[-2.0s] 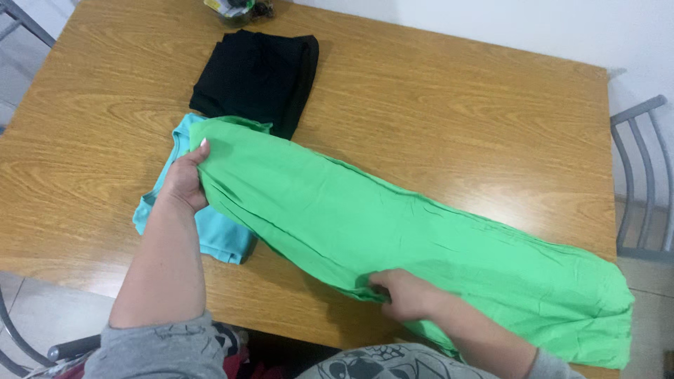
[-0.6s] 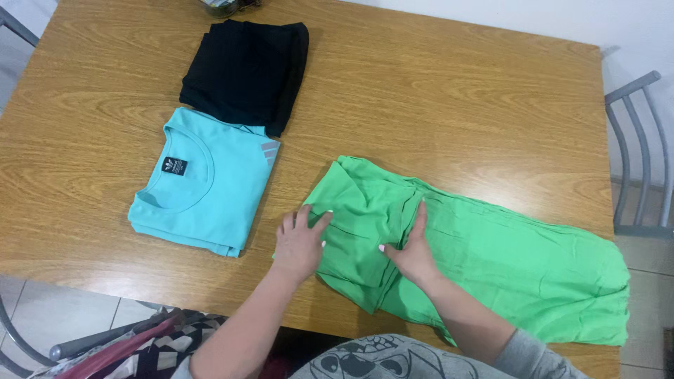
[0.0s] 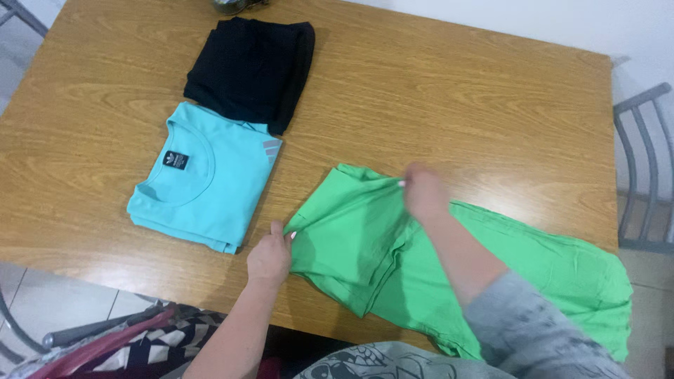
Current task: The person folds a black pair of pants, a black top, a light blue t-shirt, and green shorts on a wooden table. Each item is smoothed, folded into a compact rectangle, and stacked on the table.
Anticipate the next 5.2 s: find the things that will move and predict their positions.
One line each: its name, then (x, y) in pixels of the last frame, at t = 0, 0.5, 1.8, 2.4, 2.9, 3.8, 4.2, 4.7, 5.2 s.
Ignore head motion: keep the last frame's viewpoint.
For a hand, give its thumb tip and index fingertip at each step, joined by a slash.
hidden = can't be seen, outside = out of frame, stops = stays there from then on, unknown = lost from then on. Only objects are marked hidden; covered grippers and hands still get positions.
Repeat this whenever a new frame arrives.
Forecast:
green pants: (437, 268) (414, 266) (429, 224) (434, 227) (430, 231) (483, 230) (488, 233) (490, 232) (447, 253)
left hand: (296, 233)/(281, 228) (297, 240)/(282, 231) (299, 225)/(292, 206) (338, 285)/(337, 275) (278, 239)/(266, 204) (416, 275)/(418, 225) (383, 241)/(381, 203) (382, 239)/(393, 198) (356, 269)/(349, 213)
right hand: (405, 185)/(405, 183) (361, 192)/(373, 179) (425, 193)/(440, 168) (371, 188)/(368, 172) (333, 253)/(333, 216) (458, 195)/(421, 189) (446, 270)/(455, 216) (465, 281)/(466, 217) (382, 273)/(386, 237)

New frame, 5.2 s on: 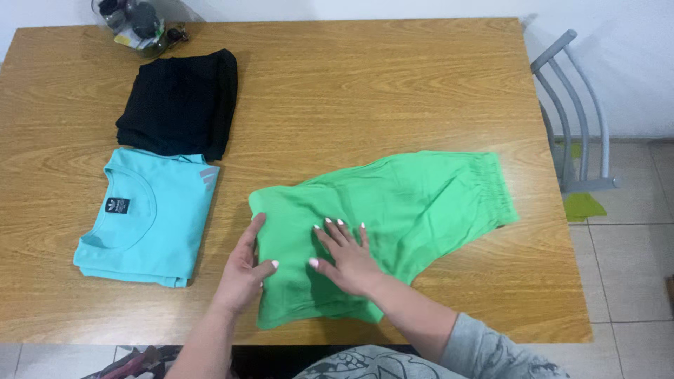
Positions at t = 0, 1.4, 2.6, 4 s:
green pants: (374, 232) (421, 217) (462, 197) (439, 215)
left hand: (282, 265)/(267, 213) (391, 230)/(366, 201) (485, 203)/(469, 176) (380, 181)/(352, 160)
right hand: (318, 264)/(320, 229) (398, 230)/(398, 198) (483, 183)/(471, 170) (472, 207)/(494, 178)

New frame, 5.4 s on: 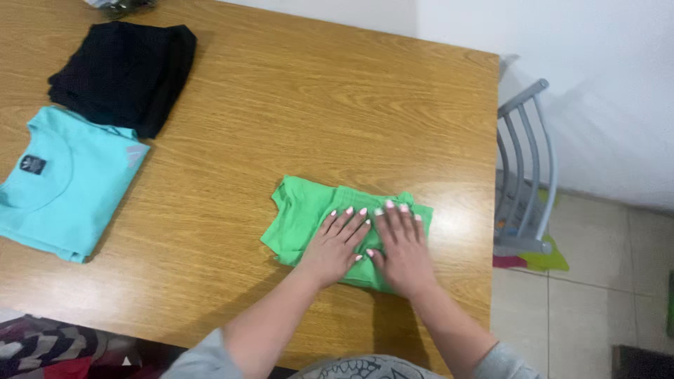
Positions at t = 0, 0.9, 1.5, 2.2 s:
green pants: (345, 232) (246, 200) (103, 88) (107, 83)
left hand: (361, 251)/(367, 223) (183, 210)/(199, 206) (70, 121)/(88, 118) (102, 167)/(51, 151)
right hand: (371, 251)/(380, 213) (289, 174)/(304, 144) (115, 44)/outside (76, 108)/(84, 73)

